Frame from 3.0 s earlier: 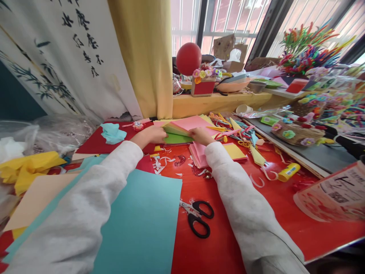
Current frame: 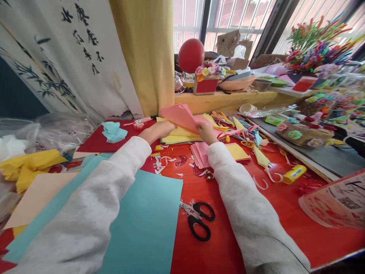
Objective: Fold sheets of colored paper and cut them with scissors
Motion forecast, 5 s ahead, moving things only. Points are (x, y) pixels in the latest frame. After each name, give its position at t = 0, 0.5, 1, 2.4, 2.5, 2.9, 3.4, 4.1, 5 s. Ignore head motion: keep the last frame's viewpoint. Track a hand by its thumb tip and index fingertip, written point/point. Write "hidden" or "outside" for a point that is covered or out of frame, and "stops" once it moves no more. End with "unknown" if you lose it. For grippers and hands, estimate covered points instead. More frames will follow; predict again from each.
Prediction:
left hand: (169, 132)/(175, 131) (168, 140)/(170, 139) unknown

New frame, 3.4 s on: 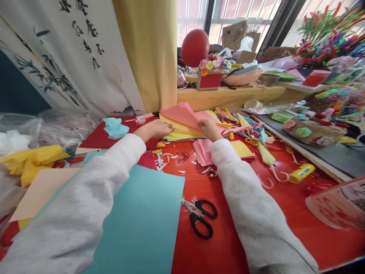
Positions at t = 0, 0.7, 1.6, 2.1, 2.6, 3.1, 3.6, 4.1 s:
large pink paper sheets: (184, 115) (184, 115) (185, 116) (186, 112) (188, 118) (187, 112) (196, 121) (171, 145)
stack of yellow paper sheets: (181, 129) (181, 129) (185, 130) (186, 125) (191, 132) (191, 126) (188, 115) (176, 79)
left hand: (166, 130)/(170, 133) (166, 138)/(167, 138) (172, 126)/(174, 127) (176, 122)/(172, 122) (180, 129)/(190, 125) (173, 116)/(174, 119) unknown
right hand: (200, 125)/(200, 129) (201, 126)/(200, 130) (201, 126)/(199, 130) (203, 123)/(199, 125) (199, 125)/(194, 124) (206, 119)/(200, 112) (191, 131)/(190, 129) (255, 47)/(206, 63)

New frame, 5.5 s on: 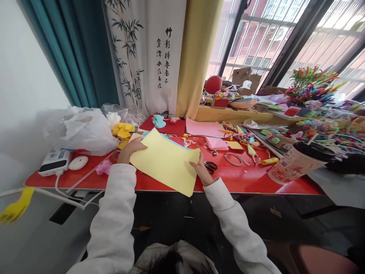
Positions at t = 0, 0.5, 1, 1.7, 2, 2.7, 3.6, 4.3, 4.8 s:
black-handled scissors: (209, 166) (209, 166) (209, 166) (209, 166) (209, 166) (209, 166) (223, 167) (249, 170) (249, 170)
stack of yellow paper sheets: (167, 161) (169, 132) (181, 144) (185, 145) (209, 104) (198, 126) stops
large light blue paper sheets: (171, 141) (173, 102) (179, 118) hidden hidden hidden hidden hidden hidden
single yellow paper sheet: hidden hidden hidden hidden hidden hidden (198, 124) (249, 80) (202, 197)
right hand: (190, 161)/(198, 148) (208, 146)/(209, 138) (208, 161)/(208, 154) (221, 158)/(218, 155) (263, 117)/(258, 115) (241, 134)/(240, 135) (223, 169)/(221, 165) (253, 182)/(264, 173) (230, 203)/(235, 187)

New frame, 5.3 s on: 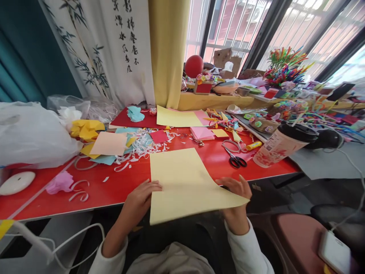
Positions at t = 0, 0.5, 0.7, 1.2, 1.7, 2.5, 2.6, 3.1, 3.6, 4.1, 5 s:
single yellow paper sheet: (185, 186) (188, 173) (185, 171) (209, 186) (175, 171) (178, 154) (180, 154) (181, 148) (175, 144) stops
left hand: (157, 194)/(162, 191) (162, 180)/(158, 188) (169, 186)/(171, 186) (180, 179)/(186, 182) (145, 180)/(158, 176) (181, 154)/(177, 156) (182, 151)/(178, 154) (187, 145)/(187, 141) (195, 162)/(198, 158) stops
right hand: (217, 194)/(242, 178) (203, 201)/(203, 192) (207, 196)/(220, 180) (234, 219)/(229, 211) (192, 200)/(188, 190) (201, 190)/(197, 175) (198, 188)/(193, 173) (200, 177)/(199, 161) (202, 173)/(200, 160) (205, 177)/(204, 163) (206, 179)/(206, 162)

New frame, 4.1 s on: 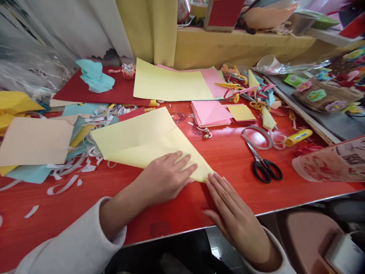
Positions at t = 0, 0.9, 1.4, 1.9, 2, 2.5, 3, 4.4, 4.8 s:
single yellow paper sheet: (153, 141) (154, 142) (153, 142) (153, 141) (153, 141) (153, 141) (160, 144) (158, 153) (163, 206)
left hand: (191, 179)/(196, 166) (191, 179)/(196, 166) (188, 167)/(189, 154) (187, 167)/(190, 152) (187, 167)/(190, 152) (187, 165)/(189, 148) (199, 196)/(208, 182) (100, 187)/(130, 167) (116, 193)/(130, 180)
right hand: (204, 209)/(205, 183) (207, 211)/(210, 184) (207, 209)/(208, 184) (208, 209)/(208, 185) (208, 209)/(208, 185) (207, 209)/(206, 185) (213, 204)/(207, 187) (244, 238)/(234, 215) (249, 260)/(230, 272)

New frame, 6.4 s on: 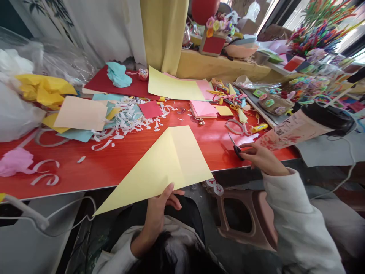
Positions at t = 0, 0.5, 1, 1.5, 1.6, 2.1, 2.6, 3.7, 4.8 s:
black-handled scissors: (238, 150) (221, 209) (199, 213) (200, 213) (200, 214) (199, 211) (199, 211) (199, 210) (203, 206)
single yellow paper sheet: (163, 167) (164, 168) (164, 172) (165, 175) (165, 175) (165, 174) (166, 175) (168, 177) (175, 181)
left hand: (174, 184)/(178, 192) (185, 179)/(189, 189) (182, 182)/(184, 198) (186, 187)/(183, 208) (186, 187)/(184, 208) (185, 187)/(183, 208) (187, 188)/(185, 209) (190, 193)/(190, 203) (196, 199)/(198, 214)
right hand: (236, 152)/(239, 147) (226, 225)/(207, 196) (203, 228)/(185, 208) (203, 226)/(187, 209) (203, 225)/(187, 209) (198, 220)/(188, 211) (196, 217)/(187, 209) (196, 214)/(187, 206) (198, 210)/(192, 204)

